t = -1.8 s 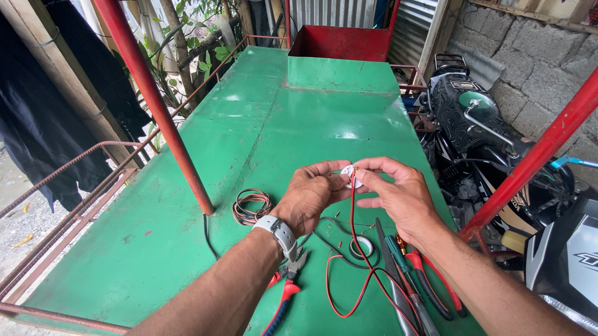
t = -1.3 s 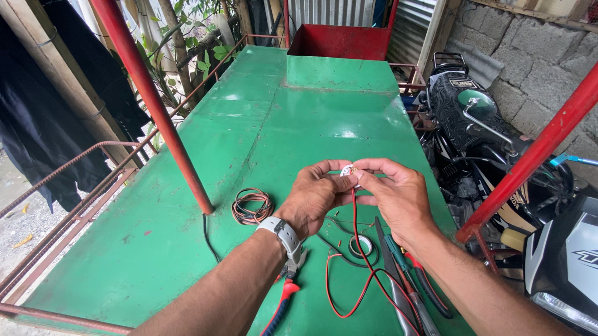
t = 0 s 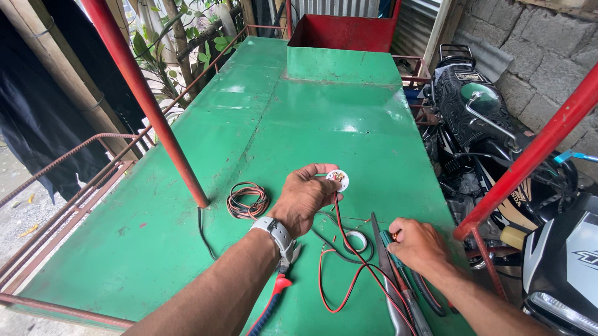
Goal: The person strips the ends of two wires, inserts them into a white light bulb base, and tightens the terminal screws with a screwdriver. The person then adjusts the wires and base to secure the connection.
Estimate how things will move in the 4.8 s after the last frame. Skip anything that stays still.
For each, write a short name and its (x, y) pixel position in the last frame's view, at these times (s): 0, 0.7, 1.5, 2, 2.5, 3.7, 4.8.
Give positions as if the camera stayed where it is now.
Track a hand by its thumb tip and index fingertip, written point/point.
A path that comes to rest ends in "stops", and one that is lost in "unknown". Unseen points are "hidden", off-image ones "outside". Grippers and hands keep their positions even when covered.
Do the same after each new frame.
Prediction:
teal-handled screwdriver: (392, 252) (391, 248) (385, 185) (380, 186) (379, 185) stops
left hand: (340, 181)/(338, 172) (339, 180)/(337, 170) (340, 177)/(337, 168) (332, 171)/(334, 168) (330, 169)/(338, 165) (338, 171)/(339, 167) (338, 176)/(337, 168)
right hand: (389, 247)/(392, 232) (388, 247)/(392, 228) (350, 189)/(358, 196) (345, 190)/(348, 189) (346, 191)/(349, 188) (347, 193)/(349, 189) (345, 195)/(347, 193)

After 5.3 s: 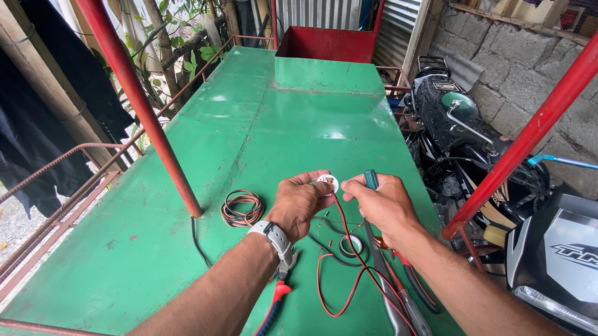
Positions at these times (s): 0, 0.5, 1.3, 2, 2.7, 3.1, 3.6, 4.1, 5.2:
teal-handled screwdriver: (371, 189) (384, 191) (362, 210) (365, 215) (364, 216) (367, 214) (372, 206) (374, 191) (368, 196)
left hand: (331, 184)/(329, 176) (332, 181)/(330, 174) (330, 177)/(328, 170) (330, 178)/(329, 173) (329, 179)/(328, 174) (332, 177)/(329, 171) (345, 185)/(342, 174) (345, 188)/(342, 178) (342, 198)/(339, 186)
right hand: (344, 185)/(347, 195) (382, 147)/(372, 171) (338, 197)/(347, 208) (339, 199)/(349, 207) (337, 200)/(348, 209) (339, 195)/(346, 203) (348, 182)/(352, 191) (353, 192)/(351, 181) (346, 202)/(344, 192)

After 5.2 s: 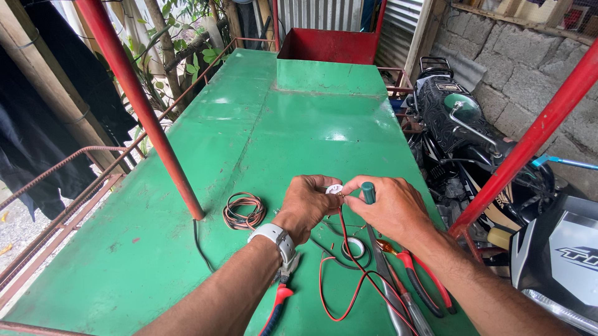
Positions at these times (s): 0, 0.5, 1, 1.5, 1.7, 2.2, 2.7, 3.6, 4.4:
white light bulb base: (335, 190) (334, 190) (331, 189) (330, 184) (331, 182) (333, 185) (333, 185) (334, 182) (325, 183)
red and black wire: (356, 262) (355, 262) (357, 260) (356, 259) (358, 258) (368, 260) (370, 263) (371, 266) (364, 265)
teal-handled screwdriver: (369, 196) (369, 197) (367, 202) (363, 207) (367, 202) (369, 199) (369, 199) (369, 208) (386, 174)
left hand: (344, 198)/(341, 186) (341, 196)/(338, 185) (336, 191)/(333, 183) (337, 184)/(333, 177) (337, 181)/(333, 175) (336, 183)/(335, 179) (336, 184)/(335, 178) (337, 182)/(334, 174) (331, 183)/(328, 176)
right hand: (347, 202)/(346, 192) (348, 198)/(349, 194) (343, 202)/(353, 216) (339, 202)/(346, 206) (341, 198)/(344, 202) (342, 197)/(348, 203) (343, 198)/(349, 204) (341, 194)/(351, 207) (381, 144)/(380, 172)

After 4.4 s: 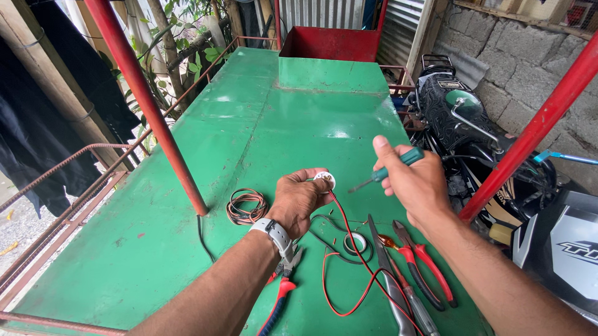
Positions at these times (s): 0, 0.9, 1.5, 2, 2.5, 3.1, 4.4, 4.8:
white light bulb base: (324, 181) (323, 180) (319, 177) (318, 176) (315, 174) stops
teal-handled screwdriver: (385, 172) (369, 167) (363, 168) (363, 167) (363, 167) (355, 170) stops
left hand: (331, 181)/(328, 174) (331, 180)/(329, 174) (327, 179)/(324, 170) (325, 178)/(321, 168) (323, 175)/(320, 167) (321, 177)/(317, 168) stops
right hand: (380, 141)/(380, 170) (361, 147)/(362, 163) (358, 169)/(356, 167) (362, 167)/(359, 163) (361, 164)/(359, 160) (355, 175)/(350, 169) (357, 170)/(360, 168) (355, 179)/(361, 168)

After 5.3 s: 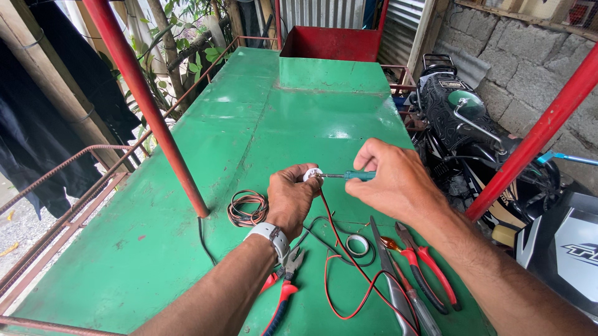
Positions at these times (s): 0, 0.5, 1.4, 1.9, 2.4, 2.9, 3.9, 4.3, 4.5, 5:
white light bulb base: (313, 176) (316, 180) (321, 185) stops
left hand: (320, 179)/(316, 170) (325, 181)/(321, 167) (326, 193)/(325, 177) stops
right hand: (354, 184)/(365, 168) (354, 175)/(358, 168) (354, 159)/(361, 152) (354, 162)/(357, 149) (357, 163)/(358, 149) (361, 162)/(361, 143) (352, 158)/(357, 143) (354, 167)/(359, 153) (351, 165)/(362, 155) (355, 156)/(361, 148)

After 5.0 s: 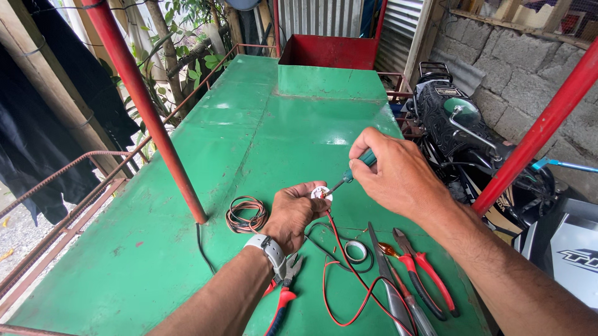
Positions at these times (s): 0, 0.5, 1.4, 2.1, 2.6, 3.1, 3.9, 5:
right hand: (353, 164)/(358, 156) (353, 169)/(354, 155) (354, 172)/(355, 156) (354, 173)/(354, 160) (354, 180)/(361, 163) (348, 164)/(355, 153) (346, 166)/(353, 151) (353, 173)/(355, 155)

